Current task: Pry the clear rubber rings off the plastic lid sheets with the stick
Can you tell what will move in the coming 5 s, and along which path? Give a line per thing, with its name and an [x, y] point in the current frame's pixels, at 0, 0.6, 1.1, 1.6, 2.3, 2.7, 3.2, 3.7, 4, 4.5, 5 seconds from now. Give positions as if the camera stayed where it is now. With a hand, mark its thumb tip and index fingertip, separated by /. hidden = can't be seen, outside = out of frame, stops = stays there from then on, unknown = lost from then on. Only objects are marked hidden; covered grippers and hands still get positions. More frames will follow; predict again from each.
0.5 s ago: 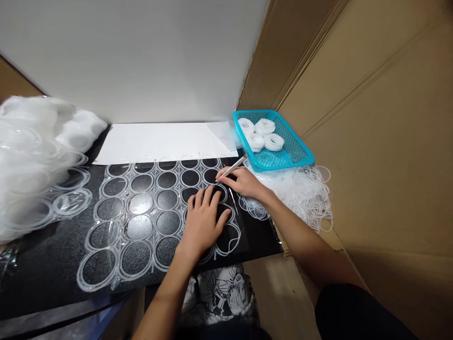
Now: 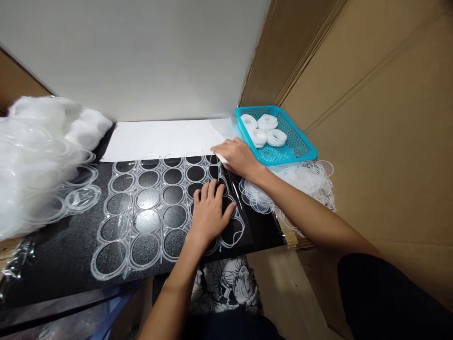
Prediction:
white prying stick: [222, 159] [212, 163] [213, 170] [195, 137] [188, 166] [188, 169] [175, 147] [163, 167] [164, 169] [160, 178] [146, 129]
left hand: [232, 202]/[224, 187] [211, 207]/[204, 192] [212, 204]/[205, 189] [214, 204]/[204, 190] [192, 209]/[184, 193] [192, 205]/[183, 192] [193, 206]/[183, 191] [169, 206]/[163, 193] stops
right hand: [219, 155]/[211, 154] [199, 179]/[195, 181] [199, 180]/[193, 183] [195, 136]/[188, 136] [175, 180]/[171, 183] [175, 182]/[168, 186] [172, 144]/[166, 144] [149, 183]/[144, 187] [150, 183]/[144, 188] [152, 178]/[148, 181] [141, 135]/[144, 140]

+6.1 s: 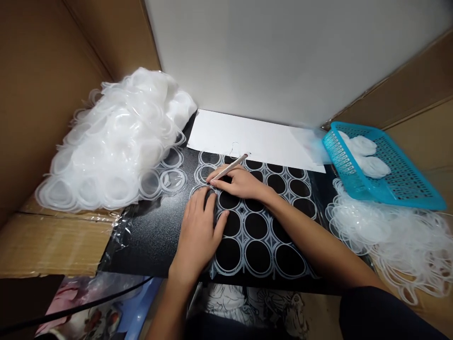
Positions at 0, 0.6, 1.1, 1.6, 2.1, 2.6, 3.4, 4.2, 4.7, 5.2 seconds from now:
white prying stick: [229, 168] [221, 160] [227, 139] [227, 147] [214, 157] [227, 137] [226, 147] [220, 145] [257, 145] [252, 146]
left hand: [224, 210]/[219, 194] [227, 210]/[216, 193] [226, 197]/[220, 183] [226, 185]/[219, 172] [226, 186]/[215, 170] [225, 188]/[216, 172] [223, 188]/[215, 171] [223, 188]/[215, 173] [225, 182]/[221, 171] [239, 188]/[235, 174]
right hand: [212, 182]/[205, 185] [218, 150]/[208, 150] [211, 153]/[206, 155] [211, 159]/[205, 163] [212, 151]/[204, 153] [209, 154]/[204, 157] [210, 163]/[205, 166] [211, 136]/[202, 137] [233, 155]/[226, 156] [232, 159]/[230, 162]

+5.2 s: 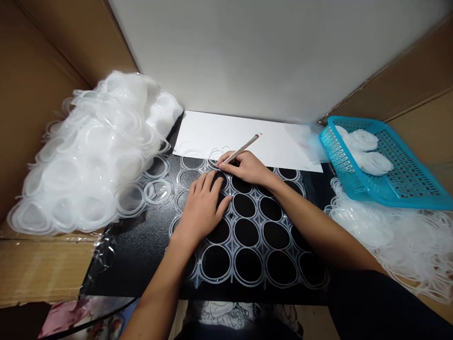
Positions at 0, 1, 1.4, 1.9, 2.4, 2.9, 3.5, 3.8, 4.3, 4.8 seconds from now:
white prying stick: [240, 150] [224, 133] [240, 161] [243, 155] [241, 159] [240, 159] [226, 166] [215, 117] [231, 96] [237, 111]
right hand: [219, 166]/[218, 168] [218, 155]/[215, 160] [225, 166]/[220, 167] [228, 164]/[224, 169] [227, 167]/[219, 171] [226, 167]/[220, 171] [221, 157]/[212, 158] [214, 134]/[209, 136] [226, 102]/[217, 102] [228, 123]/[225, 127]

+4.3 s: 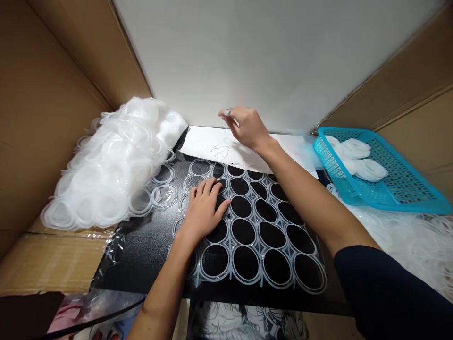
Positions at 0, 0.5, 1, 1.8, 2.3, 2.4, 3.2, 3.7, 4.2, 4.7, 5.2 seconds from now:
white prying stick: [227, 113] [234, 126] [232, 144] [226, 156] [224, 158] [226, 154] [344, 278] outside hidden hidden hidden
left hand: [228, 200]/[225, 187] [220, 195]/[220, 192] [215, 149]/[212, 141] [208, 144]/[204, 141] [210, 136]/[208, 138] [208, 137]/[203, 140] [317, 299]/[286, 252] unknown
right hand: [222, 118]/[216, 119] [226, 135]/[224, 138] [223, 149]/[221, 143] [228, 157]/[224, 153] [227, 162]/[225, 157] [228, 158]/[227, 155] [311, 292]/[312, 283] outside unknown

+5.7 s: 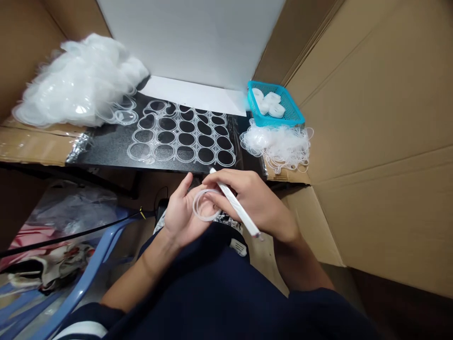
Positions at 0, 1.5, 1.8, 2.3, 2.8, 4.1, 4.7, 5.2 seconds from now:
white prying stick: [235, 203] [232, 184] [238, 163] [296, 96] [284, 101] [200, 96] [205, 104] [200, 122]
clear sheet of rubber rings: [184, 133] [184, 133] [184, 133] [181, 132] hidden [185, 142] [185, 146] [187, 147]
small bunch of clear rubber rings: [207, 205] [205, 171] [220, 158] [284, 96] [278, 106] hidden hidden hidden
left hand: [195, 173]/[219, 181] [175, 150]/[205, 141] [201, 144]/[214, 131] [208, 160]/[209, 145] unknown
right hand: [206, 196]/[200, 192] [211, 175]/[216, 165] [228, 151]/[226, 145] [288, 97]/[288, 96] [285, 100]/[282, 101] [190, 106]/[190, 112] [194, 111]/[193, 117] [193, 120]/[187, 121]

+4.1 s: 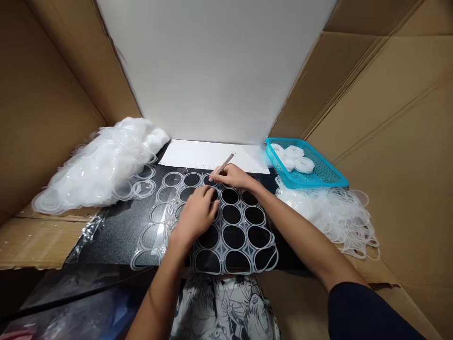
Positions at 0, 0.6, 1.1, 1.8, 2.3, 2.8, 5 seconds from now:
white prying stick: [222, 166] [226, 171] [221, 189] [241, 173] [245, 170] [243, 171] hidden
left hand: [217, 202]/[215, 191] [221, 209]/[217, 195] [224, 208]/[218, 192] [231, 206]/[228, 196] [240, 209]/[231, 195] [242, 208]/[234, 197] [245, 210]/[236, 198]
right hand: [212, 178]/[211, 182] [215, 179]/[214, 184] [214, 187]/[206, 188] [228, 179]/[224, 181] [231, 181]/[228, 184] [231, 182]/[227, 184] unknown

